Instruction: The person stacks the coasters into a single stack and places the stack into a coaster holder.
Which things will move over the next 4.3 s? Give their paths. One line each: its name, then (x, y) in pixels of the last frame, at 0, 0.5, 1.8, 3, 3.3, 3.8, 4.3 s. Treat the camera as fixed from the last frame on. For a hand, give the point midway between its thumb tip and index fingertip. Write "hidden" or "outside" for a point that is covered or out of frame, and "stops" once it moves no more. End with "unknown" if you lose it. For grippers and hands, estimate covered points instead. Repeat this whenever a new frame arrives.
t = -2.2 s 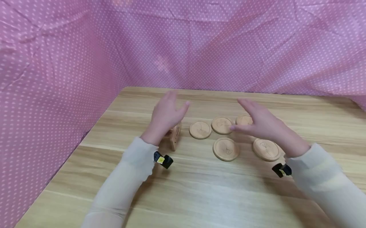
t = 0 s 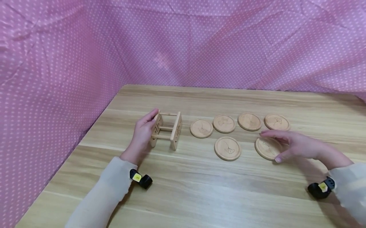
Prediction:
round wooden coaster: (269, 148) (269, 148) (267, 147) (248, 145) (240, 144) (231, 147) (228, 147)
right hand: (264, 147) (264, 149) (262, 149) (242, 146) (235, 146) (226, 149) (223, 149)

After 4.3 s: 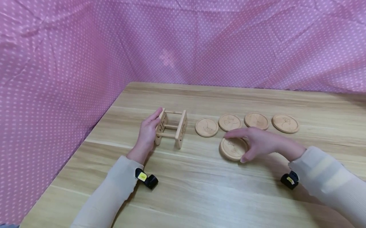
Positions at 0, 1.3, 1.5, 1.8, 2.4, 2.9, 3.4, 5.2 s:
right hand: (229, 149) (229, 145) (229, 144) (231, 137) (253, 117) (277, 107) (282, 113) (277, 120)

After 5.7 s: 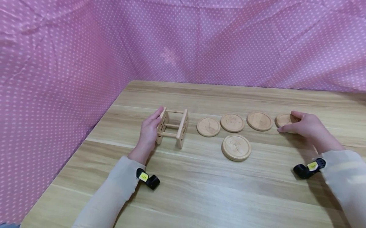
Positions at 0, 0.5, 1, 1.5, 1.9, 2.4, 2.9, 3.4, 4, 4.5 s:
round wooden coaster: (288, 123) (289, 122) (285, 121) (279, 120) (271, 121) (261, 126) (252, 132) (243, 140) (238, 144) (237, 144)
right hand: (281, 119) (282, 118) (278, 117) (271, 117) (263, 119) (251, 124) (244, 131) (235, 139) (230, 144) (229, 146)

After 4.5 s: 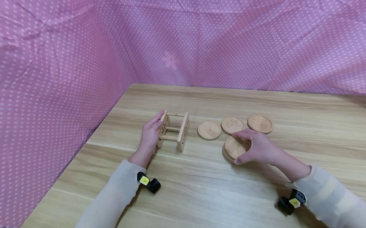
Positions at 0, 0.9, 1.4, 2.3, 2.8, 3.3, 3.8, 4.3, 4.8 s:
right hand: (230, 148) (229, 148) (231, 143) (244, 124) (254, 118) unknown

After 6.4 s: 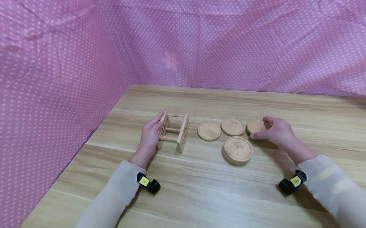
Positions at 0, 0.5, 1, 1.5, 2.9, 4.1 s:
round wooden coaster: (260, 128) (256, 127) (252, 129) (247, 135) (239, 146) (239, 147)
right hand: (254, 126) (251, 124) (246, 128) (241, 134) (234, 147) (233, 147)

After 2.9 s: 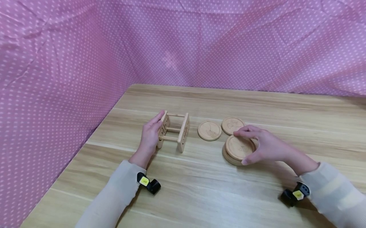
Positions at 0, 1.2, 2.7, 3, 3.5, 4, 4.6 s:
right hand: (235, 148) (234, 147) (238, 123) (237, 122) (234, 124) stops

